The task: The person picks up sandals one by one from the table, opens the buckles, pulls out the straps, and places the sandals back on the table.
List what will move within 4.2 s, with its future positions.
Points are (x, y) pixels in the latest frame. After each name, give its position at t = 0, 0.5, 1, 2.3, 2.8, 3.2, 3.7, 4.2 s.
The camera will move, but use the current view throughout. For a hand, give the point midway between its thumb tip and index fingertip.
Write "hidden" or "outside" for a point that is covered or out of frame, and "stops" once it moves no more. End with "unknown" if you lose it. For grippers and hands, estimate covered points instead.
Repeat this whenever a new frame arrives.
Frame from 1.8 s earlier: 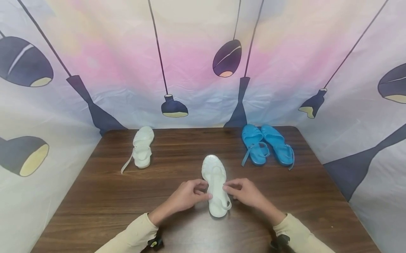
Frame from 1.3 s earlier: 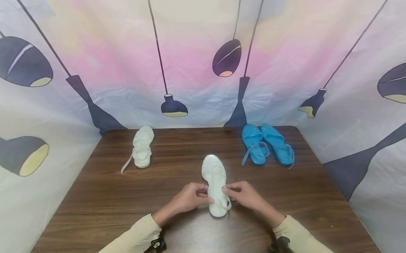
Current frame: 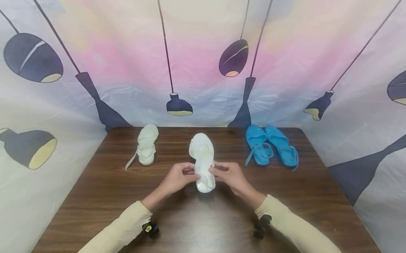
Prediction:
white sandal: (203, 162) (192, 151) (179, 146) (167, 145) stops
white sandal: (147, 145) (147, 145) (147, 145) (147, 145) (147, 145) (145, 145) (151, 139) (173, 147)
left hand: (195, 173) (182, 161) (163, 147) (135, 146) (133, 147) (130, 144) (136, 139) (157, 148)
right hand: (205, 167) (195, 156) (182, 147) (166, 144) (168, 143) (171, 141) (167, 140) (172, 148)

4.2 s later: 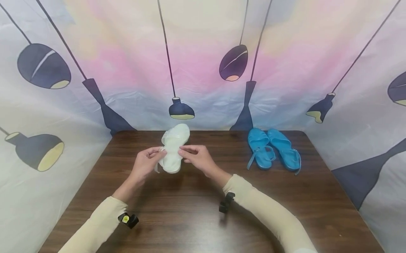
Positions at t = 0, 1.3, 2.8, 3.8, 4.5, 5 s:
white sandal: (174, 149) (214, 173) (217, 177) stops
left hand: (160, 151) (204, 177) (200, 187) (199, 184) (201, 189) (203, 187)
right hand: (174, 150) (214, 177) (204, 183) stops

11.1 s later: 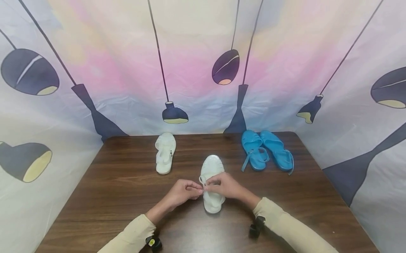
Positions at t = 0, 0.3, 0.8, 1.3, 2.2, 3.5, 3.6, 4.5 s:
left hand: (197, 192) (197, 188) (196, 184) (197, 181) (196, 193) (196, 196) (197, 196) (195, 188)

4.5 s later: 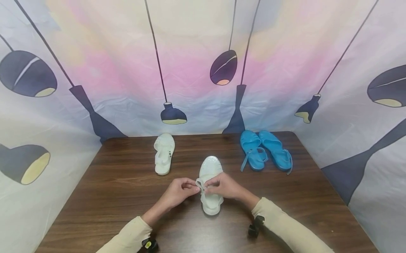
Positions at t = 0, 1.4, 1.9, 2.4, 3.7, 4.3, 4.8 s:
left hand: (194, 189) (195, 182) (190, 174) (182, 183) (204, 191) stops
right hand: (199, 191) (199, 192) (200, 193) (200, 193) (205, 191) (208, 190) (207, 185)

